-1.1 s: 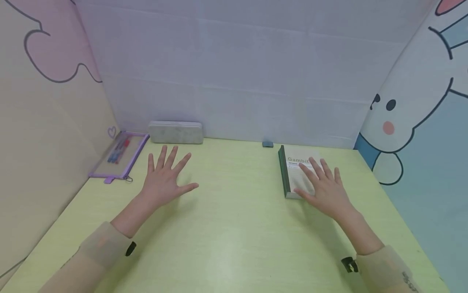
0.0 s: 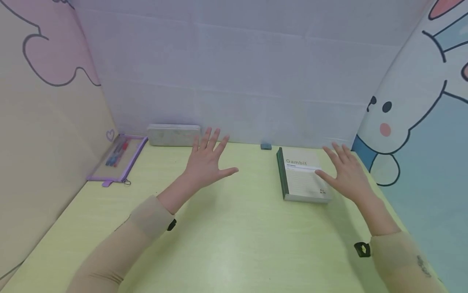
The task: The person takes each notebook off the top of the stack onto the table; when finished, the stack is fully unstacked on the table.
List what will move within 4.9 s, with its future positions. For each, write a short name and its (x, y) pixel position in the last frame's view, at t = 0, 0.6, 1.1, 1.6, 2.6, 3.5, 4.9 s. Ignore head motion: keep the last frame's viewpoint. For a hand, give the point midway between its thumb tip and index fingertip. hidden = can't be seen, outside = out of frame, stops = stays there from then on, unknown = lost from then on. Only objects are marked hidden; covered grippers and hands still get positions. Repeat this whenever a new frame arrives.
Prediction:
beige Gambit notebook: (301, 173) (301, 173) (301, 173) (301, 173) (304, 171) (290, 163) (258, 171)
left hand: (232, 152) (269, 153) (288, 164) (292, 174) (287, 170) (273, 160) (241, 166)
right hand: (320, 159) (327, 160) (326, 168) (322, 174) (319, 176) (303, 164) (271, 171)

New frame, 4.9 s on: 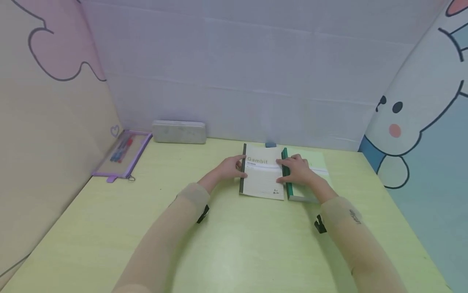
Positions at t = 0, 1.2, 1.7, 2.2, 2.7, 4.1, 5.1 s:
green Gambit notebook: (308, 173) (308, 173) (308, 173) (308, 173) (311, 174) (304, 164) (273, 147)
left hand: (246, 165) (265, 162) (283, 167) (290, 172) (290, 173) (283, 160) (249, 140)
right hand: (276, 170) (301, 166) (321, 172) (322, 176) (321, 177) (319, 162) (290, 146)

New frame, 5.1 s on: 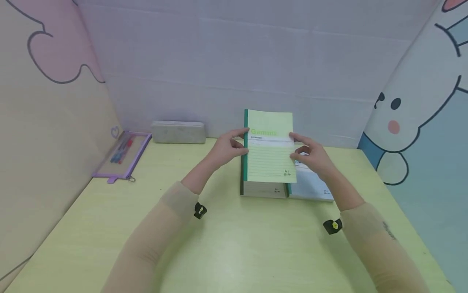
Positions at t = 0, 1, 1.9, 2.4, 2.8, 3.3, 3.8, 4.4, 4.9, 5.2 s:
green Gambit notebook: (270, 146) (221, 162) (216, 169) stops
left hand: (248, 139) (205, 151) (200, 161) (201, 159) (211, 153) (233, 148) (263, 149) (284, 165) (290, 172) (291, 175)
right hand: (289, 144) (238, 161) (230, 169) (233, 165) (246, 156) (272, 153) (301, 154) (318, 168) (319, 172) unknown

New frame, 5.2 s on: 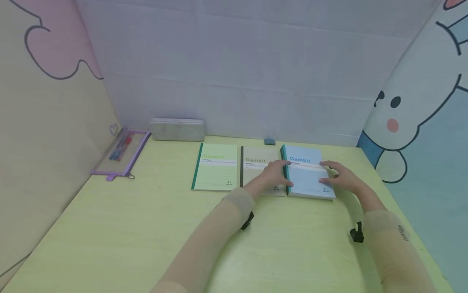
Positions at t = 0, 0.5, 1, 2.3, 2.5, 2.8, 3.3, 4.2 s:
blue Gambit notebook: (308, 171) (307, 171) (307, 170) (310, 166) (309, 164) (306, 160) (295, 155) (260, 148)
left hand: (291, 173) (295, 174) (290, 170) (292, 167) (291, 164) (288, 159) (274, 155) (235, 151)

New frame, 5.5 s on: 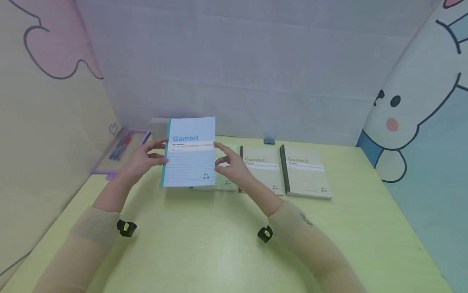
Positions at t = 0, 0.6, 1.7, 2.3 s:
blue Gambit notebook: (190, 152) (172, 159) (170, 163) (169, 163)
left hand: (166, 149) (150, 155) (151, 159) (163, 145)
right hand: (212, 155) (194, 163) (182, 176) (192, 166)

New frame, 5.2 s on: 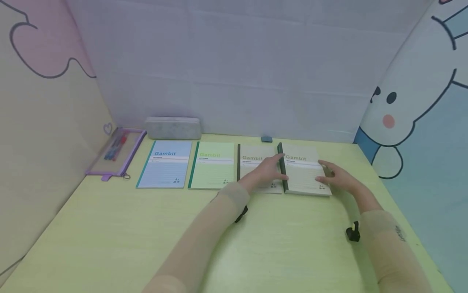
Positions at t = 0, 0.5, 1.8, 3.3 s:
beige Gambit notebook: (304, 168) (305, 168) (309, 162) (277, 143)
left hand: (285, 165) (288, 165) (294, 162) (255, 135)
right hand: (316, 169) (316, 169) (317, 162) (298, 140)

